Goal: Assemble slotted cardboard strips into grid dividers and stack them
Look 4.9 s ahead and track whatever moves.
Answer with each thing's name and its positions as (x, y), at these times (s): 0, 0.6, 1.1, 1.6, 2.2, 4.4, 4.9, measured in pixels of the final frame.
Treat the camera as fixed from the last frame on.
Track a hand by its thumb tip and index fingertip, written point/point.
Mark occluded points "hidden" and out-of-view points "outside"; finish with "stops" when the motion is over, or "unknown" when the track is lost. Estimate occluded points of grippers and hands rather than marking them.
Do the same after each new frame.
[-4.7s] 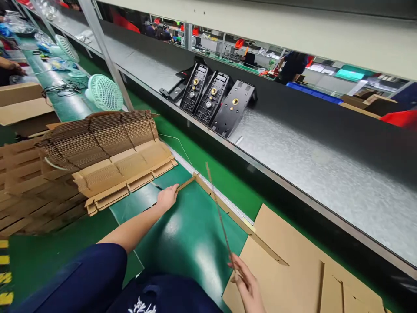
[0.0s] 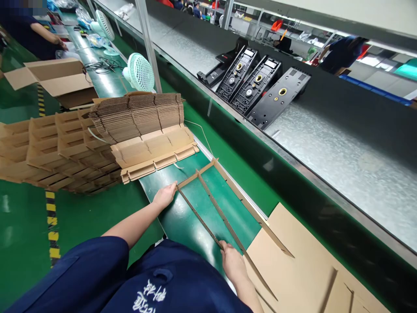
short slotted cardboard strip: (182, 184) (186, 182) (177, 185) (179, 184) (181, 182) (182, 157) (179, 179)
long slotted cardboard strip: (250, 209) (250, 209) (250, 209) (250, 209) (250, 209) (240, 200) (238, 211)
long slotted cardboard strip: (233, 233) (233, 233) (233, 233) (233, 233) (233, 233) (227, 204) (227, 211)
long slotted cardboard strip: (215, 238) (199, 221) (199, 221) (199, 221) (199, 221) (213, 209) (217, 216)
long slotted cardboard strip: hidden hidden hidden outside (191, 252) (205, 221) (212, 223)
left hand: (175, 189)/(177, 181) (163, 196)/(166, 188) (155, 207)/(159, 203) unknown

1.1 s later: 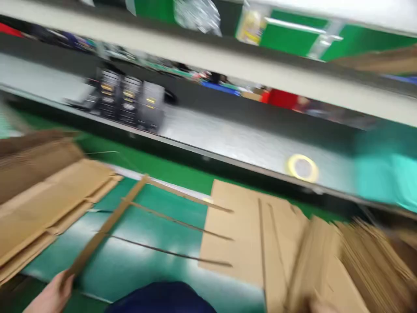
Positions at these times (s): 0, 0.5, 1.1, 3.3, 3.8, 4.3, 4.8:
short slotted cardboard strip: (108, 228) (108, 224) (110, 220) (88, 194) (100, 219) (119, 209) (119, 209)
long slotted cardboard strip: (189, 197) (189, 197) (189, 197) (171, 198) (178, 208) (187, 194) (185, 193)
long slotted cardboard strip: (179, 223) (179, 223) (179, 223) (168, 209) (176, 216) (180, 204) (180, 204)
long slotted cardboard strip: (166, 252) (166, 252) (166, 252) (161, 223) (169, 226) (171, 222) (164, 247)
long slotted cardboard strip: hidden (280, 243) (150, 285) (152, 241) (164, 238) (167, 243) (165, 268)

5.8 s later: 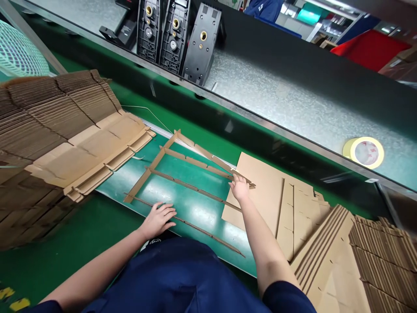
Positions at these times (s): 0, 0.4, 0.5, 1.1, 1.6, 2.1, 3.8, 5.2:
long slotted cardboard strip: (199, 190) (199, 190) (199, 190) (199, 190) (201, 193) (194, 191) (194, 191) (189, 187)
long slotted cardboard strip: (186, 223) (186, 220) (186, 220) (186, 218) (186, 221) (172, 219) (172, 217) (176, 217)
short slotted cardboard strip: hidden hidden hidden hidden hidden hidden (268, 209) (255, 205)
left hand: (174, 223)/(177, 215) (176, 216)/(176, 215) (176, 216)/(175, 215) (175, 215)/(176, 214) (173, 216)/(176, 216) (142, 188)/(145, 180) (223, 245)/(231, 247) (237, 213)/(243, 213)
right hand: (231, 184)/(232, 178) (238, 179)/(242, 176) (244, 178)/(248, 175) (242, 192)/(240, 191) (248, 204)/(248, 199) (235, 215)/(239, 212) (256, 244)/(254, 246) (248, 237)/(246, 241)

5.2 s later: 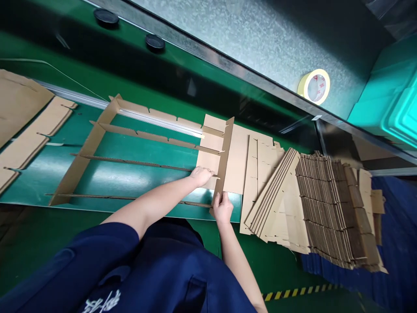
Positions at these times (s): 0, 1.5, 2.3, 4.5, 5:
long slotted cardboard strip: (171, 119) (171, 119) (171, 118) (161, 118) (161, 118)
long slotted cardboard strip: (147, 163) (125, 170) stops
short slotted cardboard strip: (223, 163) (219, 171) (220, 174) hidden hidden
left hand: (207, 176)/(213, 175) (215, 153)/(215, 155) (214, 132)/(228, 125) unknown
right hand: (219, 194)/(218, 197) (221, 167)/(225, 159) (224, 167)/(230, 160) unknown

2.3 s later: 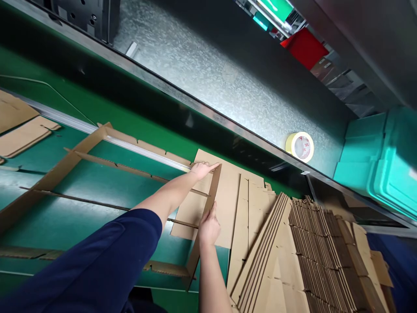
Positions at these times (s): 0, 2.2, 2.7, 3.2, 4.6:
long slotted cardboard strip: (160, 152) (147, 151) stops
short slotted cardboard strip: (204, 222) hidden hidden hidden (189, 213)

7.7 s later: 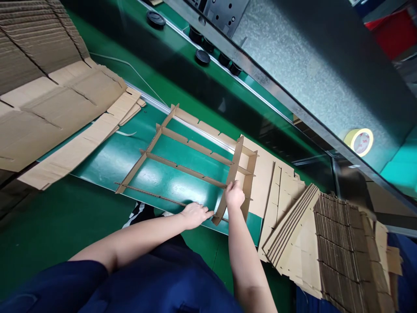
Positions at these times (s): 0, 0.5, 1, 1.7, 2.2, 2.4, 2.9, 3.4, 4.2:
long slotted cardboard strip: (214, 132) (214, 132) (214, 132) (214, 132) (214, 132) (215, 132) (214, 134) (225, 135) (225, 135)
short slotted cardboard strip: (88, 141) (88, 141) (88, 141) (88, 141) (88, 141) (88, 141) (88, 141) (88, 141) (146, 120)
left hand: (202, 216)/(212, 213) (204, 217)/(212, 214) (218, 199)/(220, 196) (218, 190)/(221, 190) (228, 165)/(234, 164) (234, 149)/(240, 148) (233, 144)/(240, 144) (199, 149)/(203, 146) (132, 145)/(115, 129)
right hand: (231, 184)/(233, 186) (234, 172)/(242, 165) (235, 173)/(243, 166) (234, 175)/(242, 167) (232, 175)/(241, 168) (233, 176)/(241, 169) (232, 178)/(239, 169) (235, 172)/(242, 170) unknown

